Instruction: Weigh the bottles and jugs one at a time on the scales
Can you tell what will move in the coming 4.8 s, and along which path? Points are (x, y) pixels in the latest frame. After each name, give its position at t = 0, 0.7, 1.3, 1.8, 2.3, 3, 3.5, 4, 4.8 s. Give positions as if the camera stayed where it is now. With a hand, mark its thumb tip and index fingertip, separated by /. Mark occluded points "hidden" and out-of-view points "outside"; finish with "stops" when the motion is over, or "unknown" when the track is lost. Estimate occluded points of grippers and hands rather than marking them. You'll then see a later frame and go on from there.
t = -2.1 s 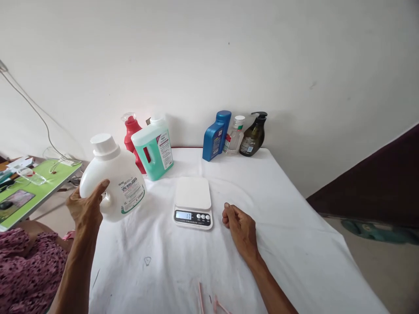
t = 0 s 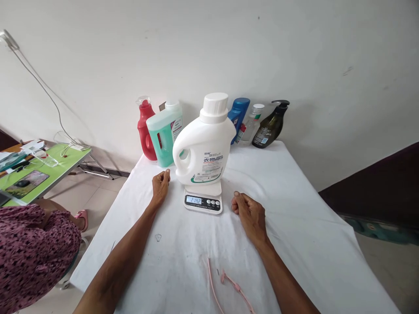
white detergent jug: (205, 145) (205, 145) (205, 145) (205, 145) (205, 145) (205, 145) (205, 145) (208, 144) (272, 127)
left hand: (170, 169)/(166, 183) (172, 170)/(168, 183) (173, 170)/(168, 183) (173, 170)/(169, 183) (173, 170)/(168, 182) (173, 170)/(169, 182) (167, 159)/(170, 162) (200, 141)/(188, 149) (278, 115)/(262, 122)

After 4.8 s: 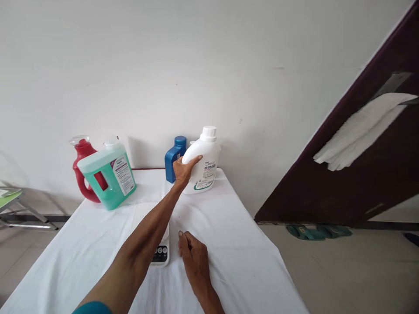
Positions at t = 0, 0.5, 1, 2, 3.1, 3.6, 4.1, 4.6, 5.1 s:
clear jug of green liquid: (109, 175) (109, 175) (108, 176) (134, 190) (137, 192) stops
left hand: (202, 155)/(195, 159) (151, 172)/(139, 165) (107, 170)/(100, 179) (125, 179)/(111, 197) (103, 212)/(114, 219) (117, 216)/(118, 222) stops
right hand: (181, 229)/(183, 251) (176, 234)/(182, 252) (175, 232)/(180, 252) (176, 230)/(179, 249) (174, 232)/(178, 249) stops

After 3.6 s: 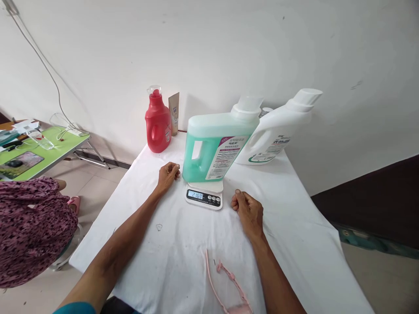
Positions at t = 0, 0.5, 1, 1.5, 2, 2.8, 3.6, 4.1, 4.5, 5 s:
clear jug of green liquid: (216, 145) (216, 145) (216, 145) (216, 145) (216, 145) (248, 140) (276, 146) (290, 149) stops
left hand: (181, 165)/(178, 170) (181, 166)/(179, 170) (183, 166)/(180, 171) (183, 166)/(180, 171) (184, 147)/(183, 144) (252, 128)/(226, 136) unknown
right hand: (236, 188)/(232, 203) (236, 188)/(232, 203) (236, 188)/(232, 203) (236, 188)/(233, 203) (240, 188)/(235, 203) (240, 188)/(243, 205) unknown

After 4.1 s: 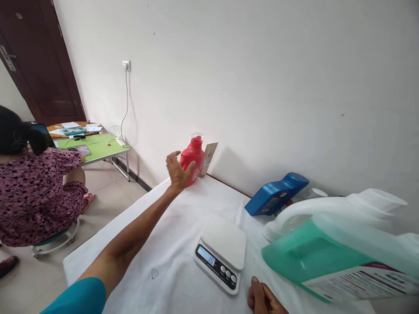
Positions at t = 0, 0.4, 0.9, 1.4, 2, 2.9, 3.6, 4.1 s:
red detergent jug: (192, 160) (192, 162) (199, 166) (242, 204) (243, 209) (355, 297) stops
left hand: (197, 162)/(185, 156) (194, 163)/(186, 168) (197, 165)/(181, 172) (244, 202)/(216, 203) (246, 214)/(220, 211) (199, 201)/(190, 213) (200, 202)/(190, 214) (197, 194)/(194, 205)

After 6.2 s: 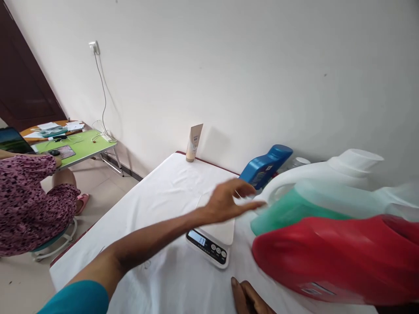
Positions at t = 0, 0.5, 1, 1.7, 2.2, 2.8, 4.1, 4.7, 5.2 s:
beige conditioner tube: (194, 142) (197, 138) (195, 149) (226, 194) stops
left hand: (269, 203)/(253, 193) (200, 150)/(193, 145) (202, 162)/(198, 159) (228, 216)/(224, 204) (181, 185)/(182, 193) (182, 194)/(180, 199) (182, 198)/(180, 200) (183, 198)/(180, 200) (195, 198)/(190, 181)

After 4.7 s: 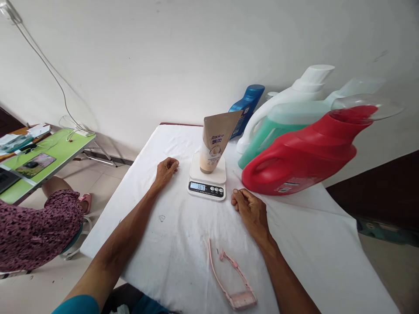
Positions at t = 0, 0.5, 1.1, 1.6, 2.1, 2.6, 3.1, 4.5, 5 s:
blue plastic bottle: (246, 107) (246, 107) (246, 107) (246, 107) (246, 107) (246, 107) (246, 107) (216, 136) (216, 148)
beige conditioner tube: (216, 141) (216, 141) (217, 131) (237, 117) (317, 195) (311, 191) stops
left hand: (179, 163)/(177, 166) (189, 157)/(181, 146) (228, 151)/(221, 148) (258, 150)/(248, 141) (308, 227)/(291, 207) (305, 222)/(286, 193) (240, 131)/(230, 129) (214, 142)/(209, 129) (216, 154)/(213, 138)
right hand: (233, 191)/(234, 204) (235, 189)/(235, 203) (237, 189)/(238, 205) (236, 187)/(239, 202) (254, 270)/(283, 287) (257, 253)/(276, 272) (234, 210)/(245, 225) (232, 202)/(241, 216) (231, 203)/(239, 217)

